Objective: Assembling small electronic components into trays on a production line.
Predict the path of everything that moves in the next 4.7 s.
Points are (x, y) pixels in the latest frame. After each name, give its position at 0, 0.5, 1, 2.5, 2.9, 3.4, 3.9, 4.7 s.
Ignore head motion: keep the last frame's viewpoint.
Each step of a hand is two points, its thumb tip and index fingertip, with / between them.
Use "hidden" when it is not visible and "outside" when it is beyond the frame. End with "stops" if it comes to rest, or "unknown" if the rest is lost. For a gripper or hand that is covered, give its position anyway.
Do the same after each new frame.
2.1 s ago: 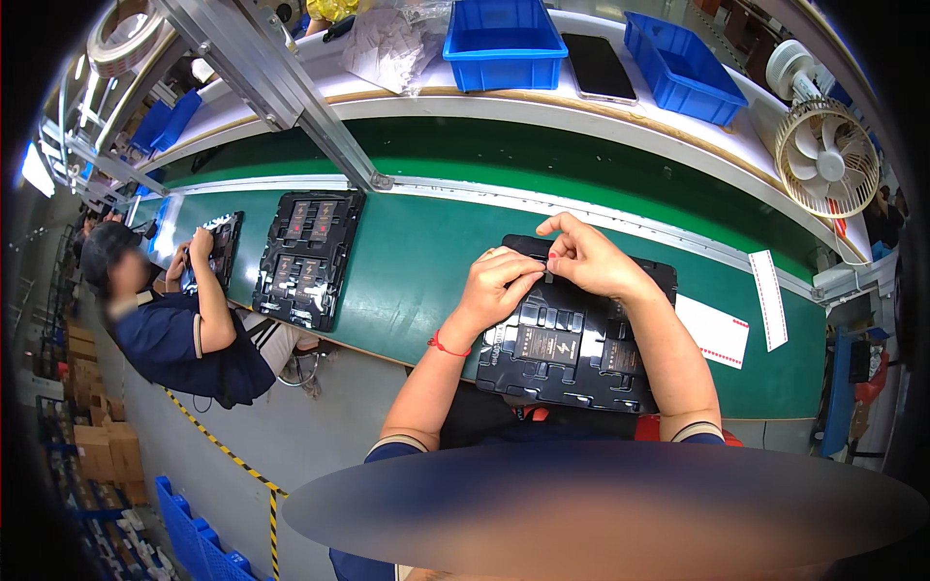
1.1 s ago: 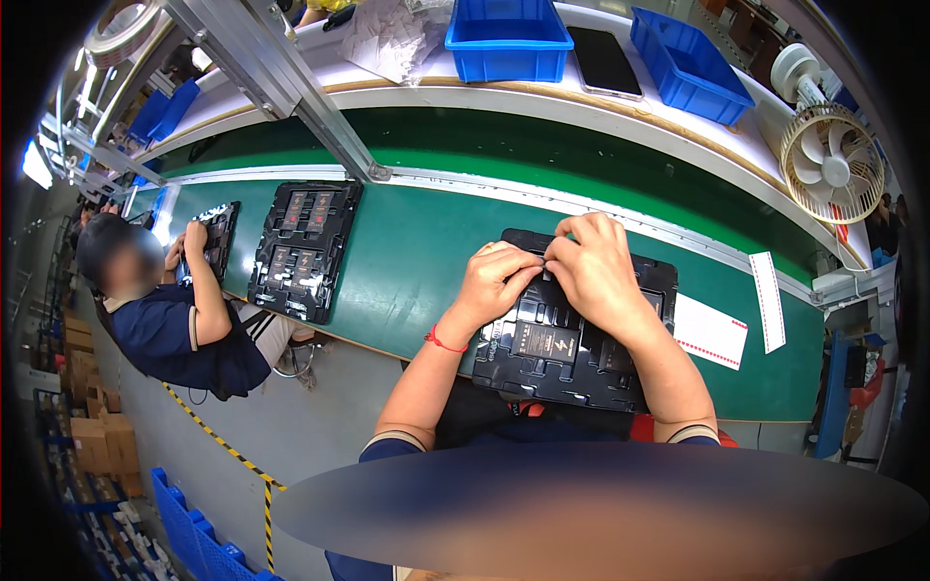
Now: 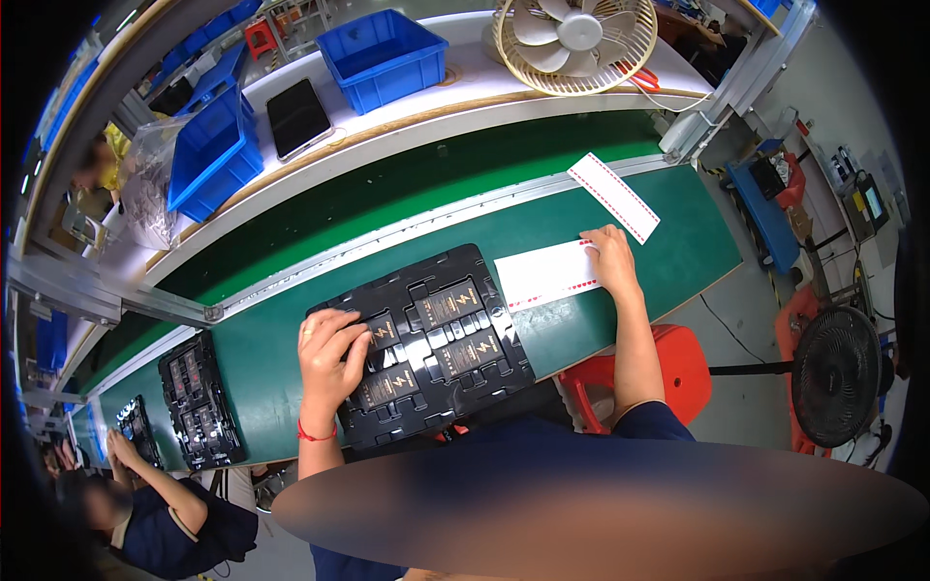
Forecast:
white sheet of red stickers: (549, 273) (554, 276) (526, 289) (526, 289) (526, 289) (526, 289) (547, 276) (535, 282)
left hand: (367, 335)/(360, 328) (437, 329)/(444, 300) (436, 312)/(428, 301) (427, 299)/(427, 291) (428, 297)/(429, 289) (442, 332)/(435, 322) (440, 329)/(437, 317) (437, 348)/(435, 339)
right hand: (590, 247)/(585, 240) (593, 258)/(595, 255) (503, 253)/(508, 248) (439, 283)/(425, 258) (443, 287)/(442, 281) (514, 265)/(515, 243) (588, 249)/(584, 243) (512, 329)/(470, 305)

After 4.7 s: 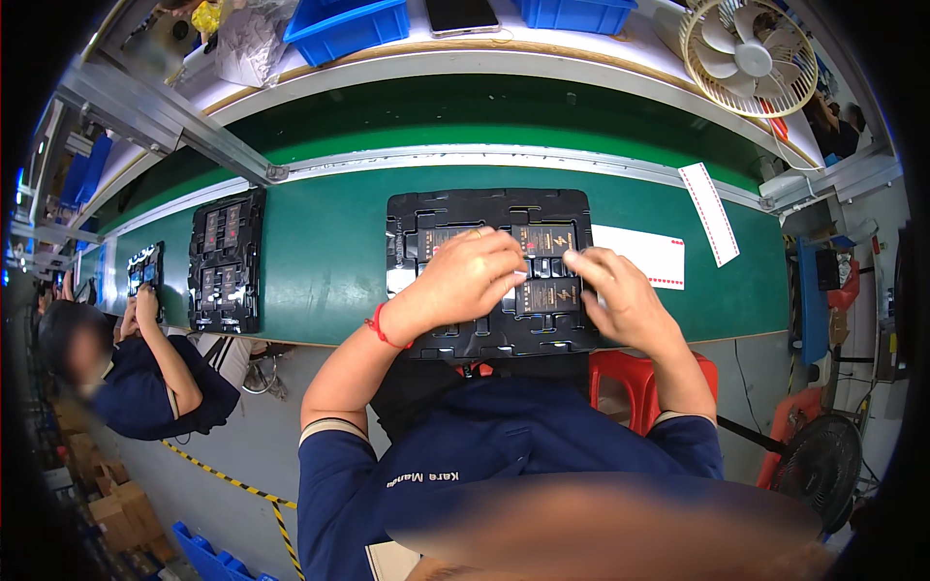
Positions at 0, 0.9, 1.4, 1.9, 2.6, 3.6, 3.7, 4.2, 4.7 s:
left hand: (518, 279)/(519, 270) (525, 286)/(530, 281) (526, 287)/(531, 280) (525, 286)/(529, 278) (520, 298)/(523, 294) (487, 308)/(484, 297) (449, 295)/(445, 287) (413, 305)/(407, 301) (437, 297)/(436, 290)
right hand: (591, 290)/(571, 250) (553, 259)/(542, 210) (543, 278)/(522, 228) (550, 275)/(536, 234) (548, 305)/(549, 276) (678, 263)/(679, 261) (687, 260)/(689, 258) (495, 311)/(432, 282) (484, 272)/(449, 190)

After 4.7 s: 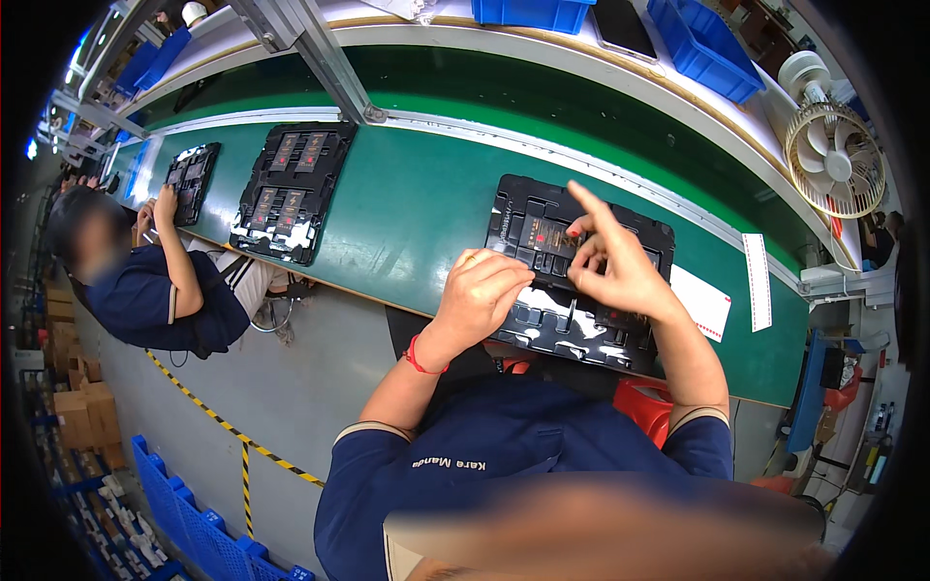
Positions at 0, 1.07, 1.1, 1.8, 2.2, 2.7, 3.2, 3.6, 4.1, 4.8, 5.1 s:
black plastic battery tray: (578, 272) (578, 272) (578, 272) (578, 272) (578, 272) (574, 270) (563, 252) (389, 203) (290, 190) stops
left hand: (524, 284)/(526, 277) (528, 271)/(527, 265) (529, 271)/(527, 265) (520, 278)/(524, 269) (509, 303)/(507, 279) (498, 273)/(484, 237) (523, 260)/(530, 241) (320, 256)/(322, 235) (273, 227)/(264, 231) (279, 222)/(253, 249) (239, 226)/(204, 257)
right hand: (577, 274)/(571, 187) (540, 269)/(519, 208) (541, 268)/(521, 206) (541, 282)/(543, 274) (625, 283)/(642, 254) (666, 271)/(665, 261) (680, 264)/(669, 255) (675, 262)/(667, 256) (666, 262)/(660, 260) (666, 263)/(659, 262) (675, 273)/(670, 270)

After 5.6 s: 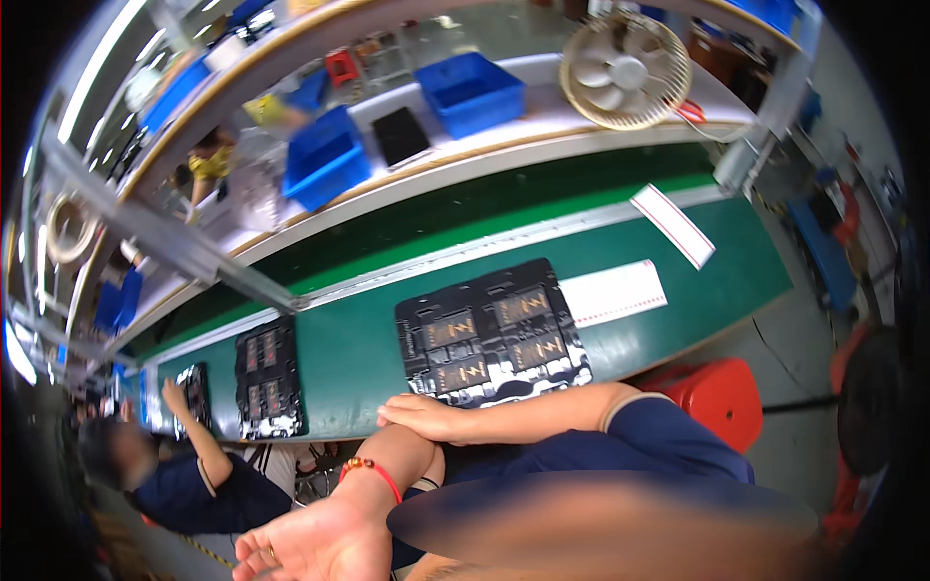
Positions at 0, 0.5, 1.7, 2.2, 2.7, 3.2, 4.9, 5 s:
left hand: outside outside (436, 357)/(444, 330) (441, 328)/(436, 317) (436, 321)/(435, 314) (437, 321)/(436, 315) (446, 357)/(437, 351) (446, 357)/(436, 351)
right hand: (379, 412)/(377, 425) (450, 445)/(461, 446) (652, 273)/(654, 270) (448, 287)/(446, 277) (443, 308)/(424, 282) (446, 312)/(429, 285) (669, 265)/(663, 256) (667, 266)/(664, 259)

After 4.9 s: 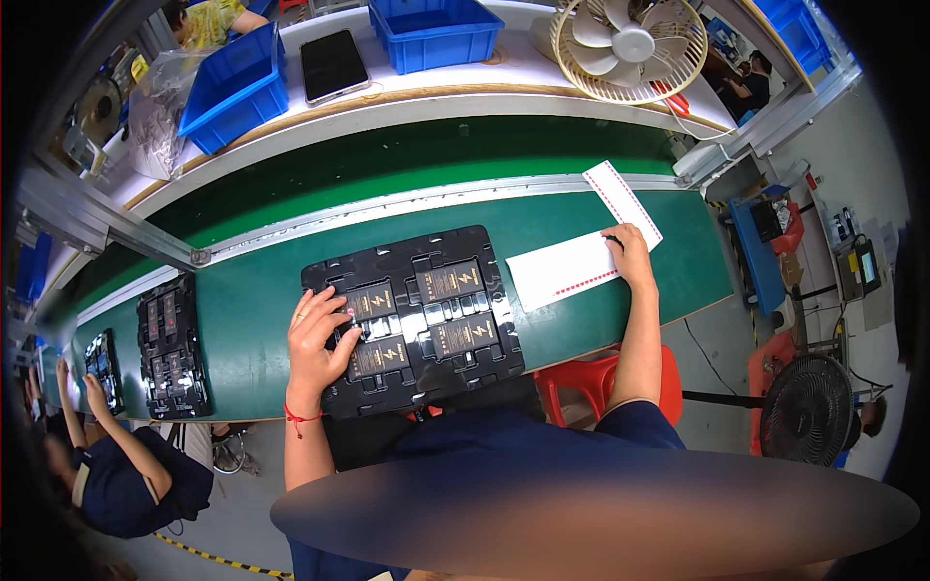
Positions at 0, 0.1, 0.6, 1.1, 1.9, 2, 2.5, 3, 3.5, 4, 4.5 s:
white sheet of red stickers: (564, 270) (559, 272) (557, 290) (558, 290) (541, 301) stops
left hand: (357, 328)/(347, 320) (357, 327)/(346, 320) (353, 319)/(347, 315) (430, 312)/(434, 296) (429, 294)/(436, 274) (432, 296)/(444, 274) (436, 285)/(437, 267) (436, 275)/(433, 268) (435, 273)/(434, 266) (434, 274)/(433, 266) (440, 307)/(439, 294)
right hand: (611, 243)/(606, 232) (608, 243)/(606, 236) (603, 254)/(606, 251) (603, 257)/(604, 258) (524, 224)/(530, 208) (498, 226)/(499, 192) (459, 241)/(450, 196) (449, 258)/(424, 219) (450, 262)/(429, 218) (449, 267)/(448, 261) (535, 278)/(532, 256)

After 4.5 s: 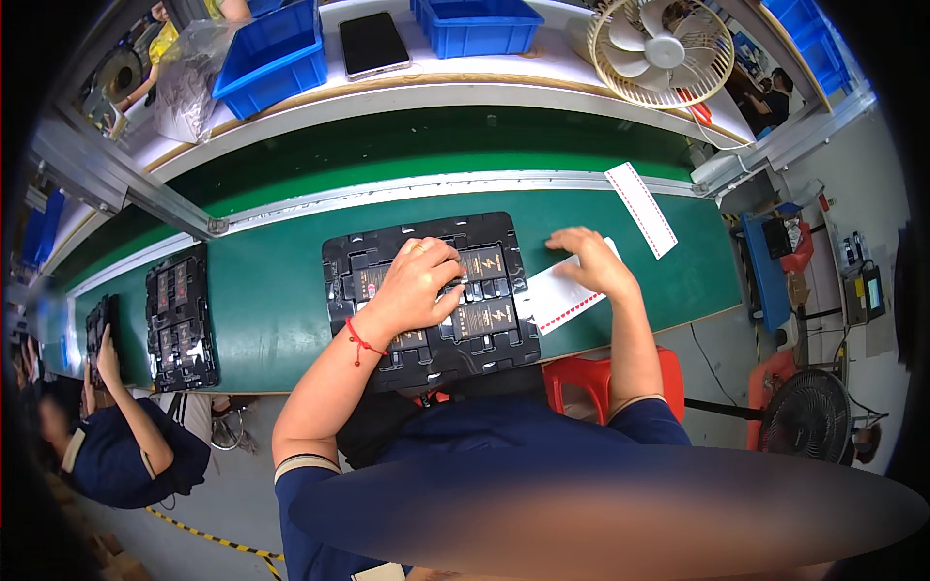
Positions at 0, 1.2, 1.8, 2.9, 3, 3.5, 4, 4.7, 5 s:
white sheet of red stickers: (570, 289) (489, 227) (511, 247) (497, 263) (503, 261) (494, 248) (564, 241) (588, 255) (598, 243)
left hand: (457, 290)/(457, 276) (454, 239)/(424, 178) (455, 245)/(453, 234) (473, 227)/(475, 226) (471, 225)/(473, 225) (447, 230)/(450, 227) (421, 213)/(428, 215) (423, 218)/(426, 211) (429, 217)/(430, 211)
right hand: (551, 270)/(549, 248) (467, 247)/(464, 212) (474, 249)/(474, 227) (512, 243)/(511, 212) (521, 242)/(521, 211) (563, 242)/(570, 218) (620, 247)/(630, 235) (551, 216)/(553, 209) (552, 221)/(553, 217)

